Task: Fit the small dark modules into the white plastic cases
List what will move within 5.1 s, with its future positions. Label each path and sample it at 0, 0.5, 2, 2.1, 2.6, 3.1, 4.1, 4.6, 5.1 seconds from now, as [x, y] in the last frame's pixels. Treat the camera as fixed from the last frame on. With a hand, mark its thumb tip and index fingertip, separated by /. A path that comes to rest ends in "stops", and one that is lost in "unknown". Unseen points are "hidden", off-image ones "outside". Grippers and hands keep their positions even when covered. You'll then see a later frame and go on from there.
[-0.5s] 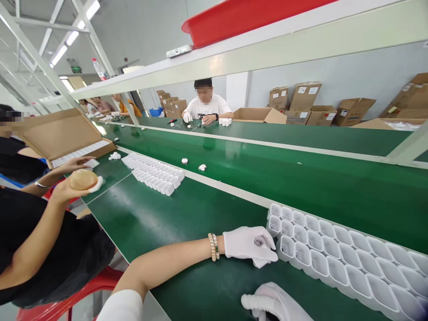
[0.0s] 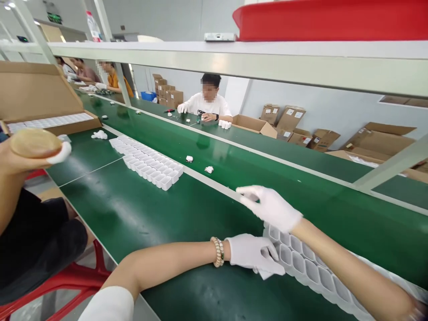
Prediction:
white plastic case: [268, 265] hidden hidden hidden hidden hidden [382, 222] outside hidden
white plastic case: [273, 234] [273, 234] [273, 234] [273, 234] [273, 234] [273, 234] [273, 234] [266, 233] [274, 201]
small dark module with white pad: [209, 169] [215, 173] [391, 288] [387, 287] [367, 278] [351, 268] hidden hidden hidden
small dark module with white pad: [189, 159] [189, 159] [189, 159] [189, 159] [189, 159] [189, 159] [189, 159] [189, 159] [280, 201]
left hand: [288, 283]/[274, 266] [287, 290]/[277, 269] [303, 256]/[326, 247] [299, 251]/[322, 249] [287, 242]/[305, 256] [296, 251]/[301, 251] [268, 241]/[276, 223] [257, 242]/[260, 242] [272, 210]/[284, 197]
right hand: [242, 204]/[237, 196] [214, 172]/[214, 172] [332, 285]/[340, 258] [332, 283]/[332, 257] [326, 279]/[317, 251] [320, 272]/[306, 244] [310, 205]/[307, 201] [276, 197]/[278, 191] [266, 196]/[265, 190]

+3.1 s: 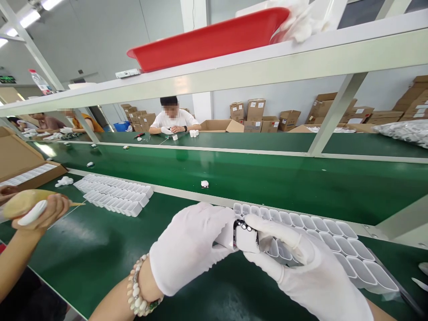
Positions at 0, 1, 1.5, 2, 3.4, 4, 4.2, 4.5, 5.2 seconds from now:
white plastic case: [227, 235] [263, 189] [305, 198] [372, 211] stops
white plastic case: [238, 224] [238, 224] [236, 225] [215, 195] [224, 224] [225, 227] [225, 227] [224, 224] [244, 241]
small dark module with white pad: [205, 184] [205, 184] [205, 184] [222, 195] [233, 230] [240, 235] hidden hidden hidden
left hand: [228, 236]/[229, 234] [231, 233]/[235, 214] [229, 237]/[233, 236] [215, 204]/[221, 189] [210, 227]/[230, 227] [218, 235]/[235, 216] [222, 237]/[239, 214] [226, 232]/[234, 212] [255, 260]/[257, 237]
right hand: [249, 247]/[238, 226] [263, 186]/[262, 183] [246, 187]/[248, 181] [233, 190]/[232, 185] [246, 237]/[236, 235] [245, 241]/[234, 239] [242, 240]/[235, 202] [240, 235]/[236, 224] [247, 223]/[235, 221]

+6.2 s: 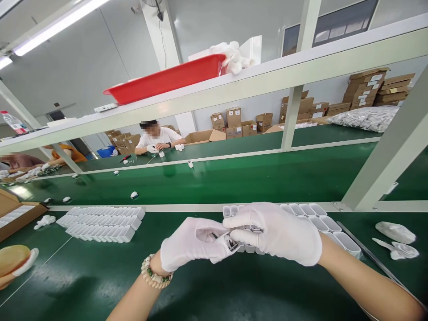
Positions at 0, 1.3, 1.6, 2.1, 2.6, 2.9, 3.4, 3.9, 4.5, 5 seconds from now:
white plastic case: [231, 243] [254, 194] [272, 192] [279, 195] [291, 198] stops
white plastic case: [227, 211] [227, 211] [227, 211] [227, 211] [224, 216] [223, 220] [224, 223] [223, 220] [223, 217] [214, 216]
small dark module with white pad: [134, 194] [134, 194] [134, 194] [134, 194] [134, 194] [134, 194] [134, 194] [134, 194] [180, 189] [187, 220]
left hand: [238, 257]/[238, 243] [218, 221]/[214, 201] [222, 229]/[224, 214] [223, 231]/[225, 214] [224, 227]/[227, 227] [227, 224]/[224, 230] [233, 230]/[230, 210] unknown
right hand: [231, 231]/[228, 237] [248, 198]/[245, 191] [263, 193]/[264, 191] [268, 198]/[268, 195] [236, 267]/[240, 268] outside [213, 305]/outside [200, 223]/[199, 219] [195, 189]/[197, 185] [235, 222]/[231, 207]

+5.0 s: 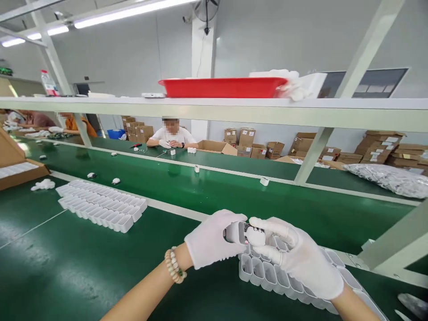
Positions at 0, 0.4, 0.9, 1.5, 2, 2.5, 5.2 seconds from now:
white plastic case: [235, 233] [240, 245] [237, 247] [237, 245] [240, 248] [278, 223] [302, 242]
white plastic case: [246, 267] [246, 267] [246, 267] [246, 267] [246, 267] [246, 267] [231, 281]
small dark module with white pad: [255, 236] [268, 250] [264, 250] [259, 245] [256, 250] hidden hidden
left hand: [245, 250]/[246, 224] [240, 255]/[251, 234] [235, 254]/[246, 234] [240, 257]/[246, 235] [241, 258]/[245, 234] [220, 237]/[224, 240] [243, 259]/[240, 255]
right hand: [253, 245]/[247, 227] [259, 263]/[245, 237] [255, 265]/[244, 240] [253, 262]/[249, 235] [238, 260]/[238, 262] [269, 205]/[274, 211] [232, 297]/[240, 294]

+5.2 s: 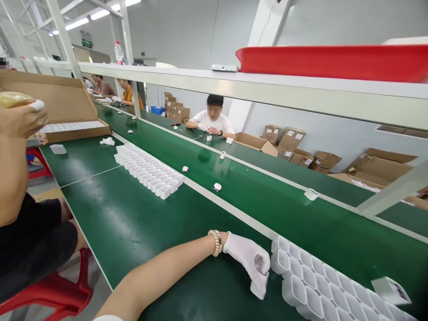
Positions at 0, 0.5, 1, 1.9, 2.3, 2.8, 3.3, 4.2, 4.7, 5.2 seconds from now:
white plastic case: [259, 284] [262, 274] [265, 262] [297, 267] [299, 269] [305, 276] [308, 277] [314, 294] [318, 289] [308, 263]
small dark module with white pad: [217, 186] [223, 190] [303, 224] hidden hidden hidden hidden hidden hidden hidden
left hand: [276, 269]/[270, 261] [276, 263]/[281, 256] [264, 289]/[270, 267] [282, 266]/[317, 259] [283, 267]/[317, 263] [293, 276]/[321, 275] [305, 286]/[326, 272] [303, 292]/[332, 294] [290, 282]/[314, 288] [293, 272]/[308, 250]
right hand: [265, 303]/[272, 302] [223, 192]/[222, 187] [276, 231]/[273, 213] [311, 296]/[306, 266] [317, 296]/[309, 266] [311, 298]/[301, 262] [302, 297]/[311, 268] [312, 282]/[304, 271] [297, 300]/[324, 262] [307, 257]/[297, 232]

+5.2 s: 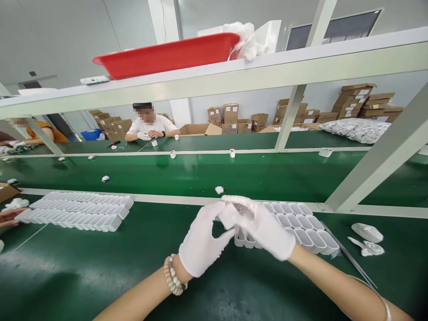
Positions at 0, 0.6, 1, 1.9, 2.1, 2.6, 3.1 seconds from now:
white plastic case: [229, 216] hidden hidden [281, 186] stops
white plastic case: hidden [227, 222] [225, 219] [217, 227] [218, 227] [216, 230] [223, 236]
small dark module with white pad: [219, 190] [233, 190] [233, 194] [235, 224] [235, 225] [230, 226] [233, 229]
left hand: [228, 228]/[227, 206] [230, 230]/[228, 237] [227, 226]/[229, 221] [215, 230]/[227, 220] [214, 230]/[228, 220] [216, 234]/[225, 218] [223, 238]/[233, 226]
right hand: [230, 211]/[224, 196] [236, 185]/[238, 181] unknown

